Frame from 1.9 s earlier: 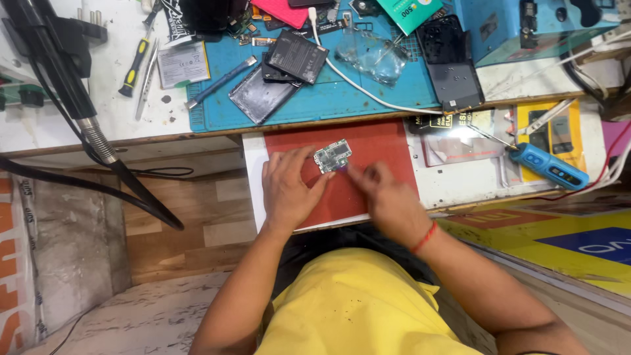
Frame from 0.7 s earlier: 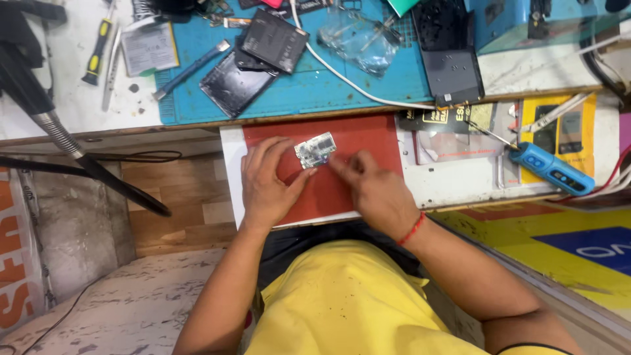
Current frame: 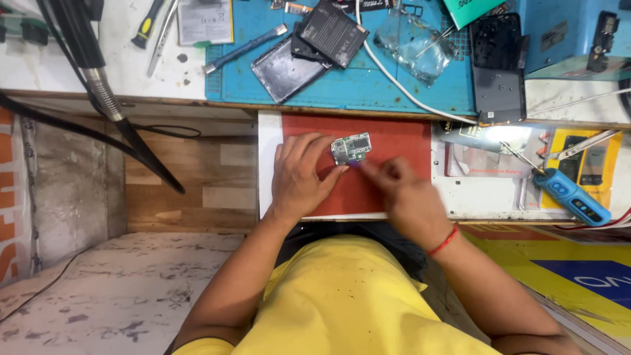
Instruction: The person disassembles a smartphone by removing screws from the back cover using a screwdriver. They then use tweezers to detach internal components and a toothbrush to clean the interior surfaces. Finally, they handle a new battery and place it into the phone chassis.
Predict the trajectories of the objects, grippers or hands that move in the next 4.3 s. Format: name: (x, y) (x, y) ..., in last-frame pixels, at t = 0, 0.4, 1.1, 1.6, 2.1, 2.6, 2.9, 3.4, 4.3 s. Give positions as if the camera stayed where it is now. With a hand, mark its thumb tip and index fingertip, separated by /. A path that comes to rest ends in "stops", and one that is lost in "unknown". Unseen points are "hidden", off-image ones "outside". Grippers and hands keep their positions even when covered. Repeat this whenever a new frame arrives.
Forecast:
teal and purple toothbrush: (367, 169) (357, 168) (356, 177) (359, 170) (381, 161) (371, 180) (445, 181) (456, 178) (456, 178)
blue electric screwdriver: (572, 196) (572, 196) (572, 196) (572, 196) (572, 196) (572, 196) (572, 196) (547, 184) (288, 323)
left hand: (343, 170)/(333, 138) (341, 170)/(331, 137) (340, 167)/(333, 138) (343, 168)/(332, 138) (343, 172)/(331, 142) (339, 172)/(336, 143) (341, 167)/(335, 147) (340, 167)/(333, 150) (324, 302)/(334, 299)
right hand: (392, 188)/(365, 163) (386, 186)/(356, 165) (383, 201)/(356, 169) (386, 191)/(360, 163) (394, 175)/(370, 153) (397, 196)/(376, 169) (468, 196)/(466, 188) (526, 188)/(548, 173) (355, 269)/(346, 259)

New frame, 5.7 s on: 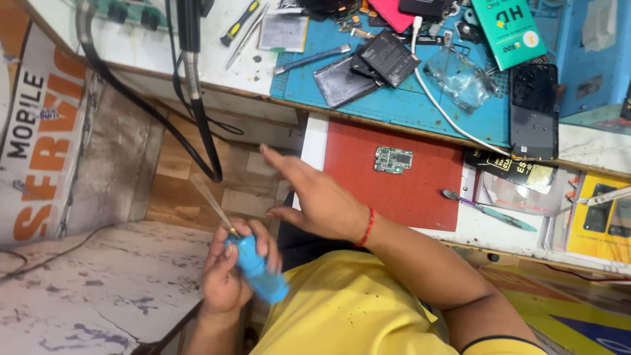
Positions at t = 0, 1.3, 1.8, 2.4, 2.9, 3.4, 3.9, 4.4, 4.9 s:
small green circuit board: (393, 160) (312, 13) (289, 27) (285, 37) stops
blue electric screwdriver: (255, 267) hidden outside outside (454, 220) (448, 222) (459, 217) (463, 223) (443, 234)
smartphone chassis with orange flex cable: hidden hidden hidden outside (426, 151) (394, 149) (429, 165) (405, 149) (375, 141)
left hand: (229, 249)/(245, 233) (301, 40)/(303, 31) (279, 47)/(280, 35) (438, 111)/(445, 73) (368, 112)/(443, 98) (382, 152)/(391, 113) (451, 209)/(432, 146) (406, 156)/(406, 114) (335, 113)/(390, 97)
right hand: (275, 215)/(270, 153) outside outside outside (449, 195)/(452, 185) (459, 199)/(440, 183) (469, 206)/(457, 182) (479, 200)/(451, 184) (428, 236)/(436, 211)

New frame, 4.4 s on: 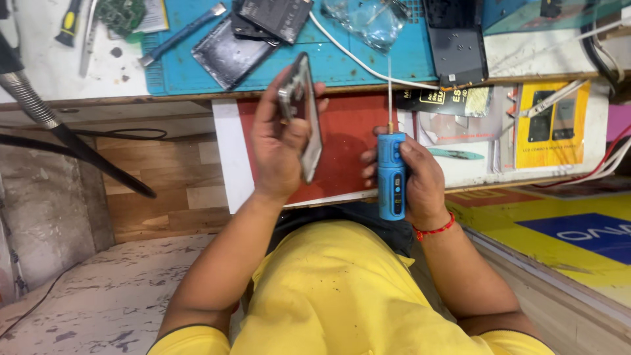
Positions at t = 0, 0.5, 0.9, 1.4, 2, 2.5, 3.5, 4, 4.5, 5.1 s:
blue electric screwdriver: (391, 176) (373, 193) (372, 204) (390, 186) (380, 183) (360, 204) (359, 216) (366, 210) (368, 218) (354, 223)
smartphone chassis with orange flex cable: (303, 116) (266, 117) (263, 119) (289, 124) (263, 116) (226, 111) (226, 119) (224, 119) (238, 124) (217, 126)
left hand: (302, 126)/(294, 76) (205, 100)/(266, 61) (206, 103)/(274, 66) (232, 87)/(306, 75) (202, 92)/(274, 63) (154, 124)/(218, 61) (152, 141)/(191, 75) (150, 143)/(193, 76) (157, 138)/(212, 80) (138, 159)/(175, 85)
right hand: (407, 144)/(379, 134) (366, 196)/(366, 169) (366, 215)/(364, 182) (390, 201)/(379, 165) (375, 199)/(367, 162) (353, 215)/(348, 181) (349, 229)/(339, 203) (357, 223)/(352, 188) (362, 234)/(352, 197) (348, 239)/(337, 207)

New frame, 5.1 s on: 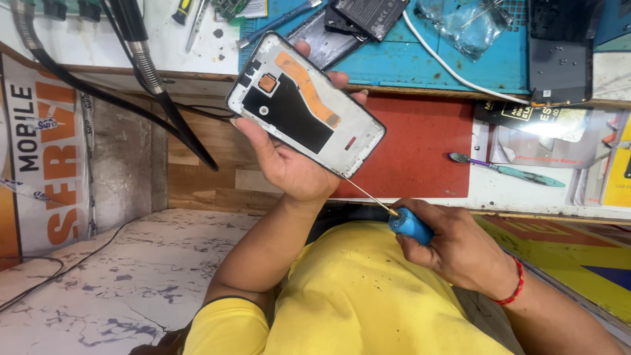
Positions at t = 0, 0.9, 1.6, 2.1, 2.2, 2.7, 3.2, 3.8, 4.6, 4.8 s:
blue electric screwdriver: (411, 226) (397, 220) (374, 214) (376, 231) (381, 237) (412, 281) (432, 283) (507, 153) (511, 143) (510, 147)
smartphone chassis with orange flex cable: (307, 105) (319, 115) (342, 126) (361, 126) (366, 127) (363, 112) (367, 117) (344, 192) stops
left hand: (233, 124)/(279, 60) (244, 129)/(297, 63) (280, 136)/(335, 69) (304, 138)/(361, 70) (310, 142)/(367, 72) (373, 164)/(332, 91) (366, 170)/(325, 92) (361, 141)/(389, 172) (369, 146)/(392, 178) (370, 147)/(393, 178)
right hand: (402, 240)/(395, 206) (383, 231)/(380, 203) (360, 225)/(360, 191) (360, 225)/(350, 202) (361, 227)/(350, 207) (419, 258)/(371, 252) (448, 254)/(394, 242) (502, 170)/(498, 126) (510, 164)/(501, 117) (511, 172)/(501, 121)

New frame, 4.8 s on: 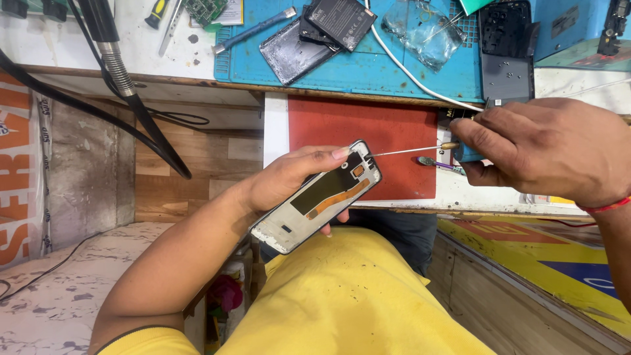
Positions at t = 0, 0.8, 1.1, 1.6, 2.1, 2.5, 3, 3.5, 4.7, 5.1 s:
blue electric screwdriver: (471, 148) (476, 155) (480, 166) (476, 179) (477, 177) (479, 181) (498, 170) (496, 165) (479, 150) (464, 181)
smartphone chassis with orange flex cable: (317, 196) (318, 198) (322, 198) (322, 198) (326, 197) (319, 196) (324, 191) (329, 170) (357, 135) (359, 136)
left hand: (341, 148)/(364, 179) (339, 150)/(364, 180) (329, 147)/(364, 175) (327, 147)/(361, 177) (329, 185)/(363, 169) (333, 185)/(363, 167) (346, 189)/(374, 162) (339, 173)/(385, 143) (339, 128)/(387, 86) (340, 131)/(387, 84)
right hand: (473, 172)/(463, 123) (472, 176)/(468, 130) (474, 183)/(468, 142) (474, 200)/(462, 154) (471, 202)/(467, 156) (477, 197)/(472, 156) (491, 188)/(484, 143) (490, 186)/(484, 137) (464, 173)/(467, 129) (456, 199)/(453, 151)

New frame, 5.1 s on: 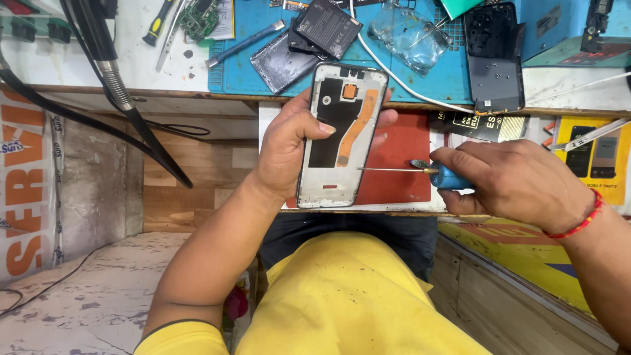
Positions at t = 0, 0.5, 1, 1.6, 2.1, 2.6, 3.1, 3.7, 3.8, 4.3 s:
blue electric screwdriver: (454, 176) (455, 179) (465, 161) (454, 190) (456, 185) (446, 198) (404, 210) (393, 230) (405, 223) (400, 229)
smartphone chassis with orange flex cable: (341, 135) (337, 134) (343, 121) (344, 122) (345, 121) (328, 112) (312, 109) (309, 109) (316, 110) (338, 123)
left hand: (322, 131)/(365, 83) (320, 117)/(362, 73) (324, 107)/(362, 62) (329, 107)/(364, 68) (326, 107)/(361, 68) (309, 104)/(352, 55) (290, 108)/(319, 44) (301, 127)/(316, 64) (312, 137)/(320, 61) (331, 154)/(342, 71)
right hand: (447, 195)/(441, 146) (446, 206)/(436, 155) (456, 184)/(454, 137) (453, 212)/(438, 168) (455, 207)/(443, 166) (437, 218)/(425, 175) (396, 221)/(393, 190) (383, 240)/(381, 213) (392, 236)/(391, 207) (389, 243)/(385, 209)

